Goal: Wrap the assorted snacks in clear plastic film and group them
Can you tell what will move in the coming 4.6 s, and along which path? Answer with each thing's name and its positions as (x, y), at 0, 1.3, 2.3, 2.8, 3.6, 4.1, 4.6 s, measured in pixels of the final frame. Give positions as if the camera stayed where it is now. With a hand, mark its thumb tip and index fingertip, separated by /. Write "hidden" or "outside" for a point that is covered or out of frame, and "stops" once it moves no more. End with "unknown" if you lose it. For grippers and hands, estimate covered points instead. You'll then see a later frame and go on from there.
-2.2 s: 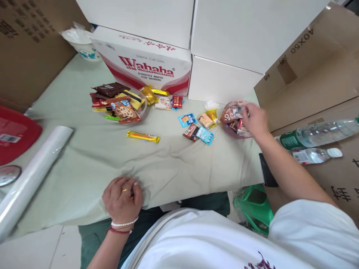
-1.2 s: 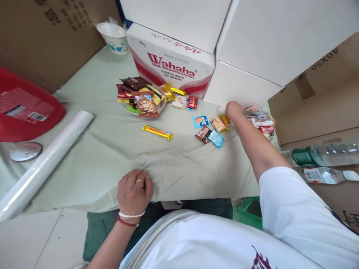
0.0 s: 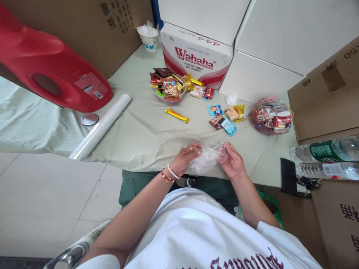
clear plastic film sheet: (208, 157) (194, 157) (184, 150) (191, 144) (194, 147) (189, 148) (191, 149)
small pale pink snack packet: (197, 92) (197, 92) (197, 92) (197, 92) (197, 92) (197, 92) (214, 105)
left hand: (203, 153)/(197, 157) (171, 160)/(168, 150) (168, 140)/(172, 147) (180, 150)/(185, 138) (170, 153)/(174, 139) (173, 145)/(178, 131) (175, 147)/(179, 133)
right hand: (225, 145)/(226, 148) (230, 143)/(230, 143) (197, 141)/(200, 141) (206, 142)/(206, 140) (223, 163)/(216, 159) (208, 102)/(206, 97) (212, 108)/(214, 103)

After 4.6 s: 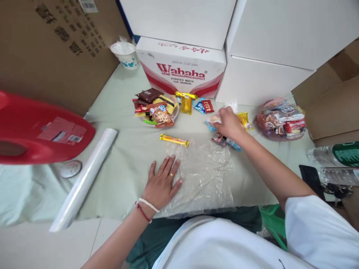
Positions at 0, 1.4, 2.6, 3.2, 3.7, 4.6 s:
clear plastic film sheet: (199, 178) (195, 183) (190, 167) (186, 173) (193, 177) (198, 171)
small pale pink snack packet: (215, 119) (197, 173) (197, 173) (195, 174) (192, 172) (199, 169)
left hand: (180, 178)/(181, 161) (170, 185)/(172, 168) (154, 190)/(160, 182) (190, 189)/(199, 178) unknown
right hand: (214, 124)/(215, 116) (215, 214)/(210, 193) (195, 152)/(191, 141) (200, 173)/(196, 173) (202, 185)/(190, 183) (206, 171)/(204, 169)

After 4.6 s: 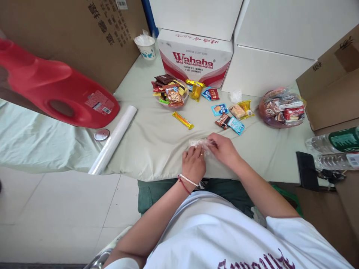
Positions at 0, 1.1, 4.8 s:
clear plastic film sheet: (201, 146) (303, 109) hidden
small pale pink snack packet: (202, 147) (299, 111) hidden
clear plastic bowl: (173, 93) (173, 93) (209, 106)
left hand: (202, 159)/(206, 150) (175, 158)/(177, 154) (194, 101)/(191, 103)
right hand: (208, 144)/(206, 144) (301, 115)/(305, 117) unknown

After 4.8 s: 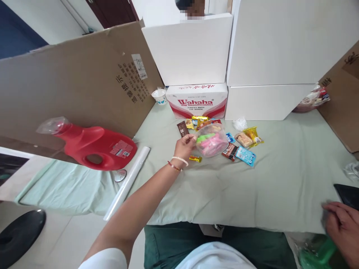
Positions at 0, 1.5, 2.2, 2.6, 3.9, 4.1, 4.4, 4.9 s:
clear plastic film sheet: (240, 124) (240, 124) (229, 140) (223, 184) (219, 191) (217, 197) (214, 194) (216, 191)
clear plastic bowl: (211, 140) (293, 131) (286, 130) stops
pink wafer packet: (212, 145) (195, 137) stops
left hand: (197, 138)/(195, 139) (188, 154)/(182, 148) (183, 196)/(185, 195) (225, 193)/(216, 187) (209, 196)/(213, 194) (208, 195)/(209, 196) (209, 193)/(203, 179) (211, 192)/(213, 191)

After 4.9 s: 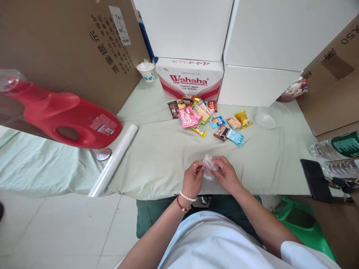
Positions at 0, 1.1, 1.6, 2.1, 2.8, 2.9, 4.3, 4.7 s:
clear plastic film sheet: (209, 166) (204, 159) (207, 160) (209, 161) hidden hidden hidden hidden
white paper cup with teal print: (147, 72) (147, 72) (147, 70) (142, 77) (194, 157) (194, 158) (238, 175) (316, 129)
crumpled clear plastic wad: (145, 66) (145, 66) (145, 65) (142, 73) (190, 157) hidden (226, 105) (226, 105)
left hand: (203, 168)/(205, 167) (164, 142)/(163, 143) (149, 79)/(147, 71) (144, 86)/(146, 87) (186, 176)/(196, 167) (183, 176)/(189, 162) (222, 186)/(233, 185) (208, 180)/(211, 178)
right hand: (211, 169)/(211, 164) (206, 174)/(198, 164) unknown

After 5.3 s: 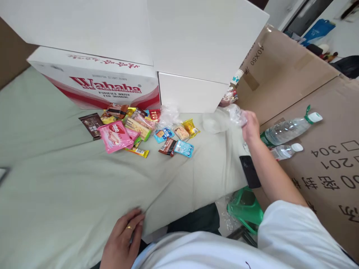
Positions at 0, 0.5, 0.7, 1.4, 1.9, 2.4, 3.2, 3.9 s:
clear plastic film sheet: (236, 115) (188, 190) (159, 202) (150, 196) (153, 202) (145, 199) (148, 205) (152, 193)
left hand: (139, 225)/(145, 217) (148, 216)/(162, 207) (134, 224)/(143, 209) (135, 201)/(138, 196) (126, 191)/(133, 194) (100, 206)/(101, 198) (145, 207)/(138, 187) (141, 205)/(137, 183)
right hand: (244, 120)/(243, 123) (182, 191)/(184, 187) (152, 208)/(159, 202) (146, 209)/(152, 201) (168, 175)/(168, 179) (165, 180)/(169, 178) (160, 205)/(155, 198) (152, 204)/(146, 202)

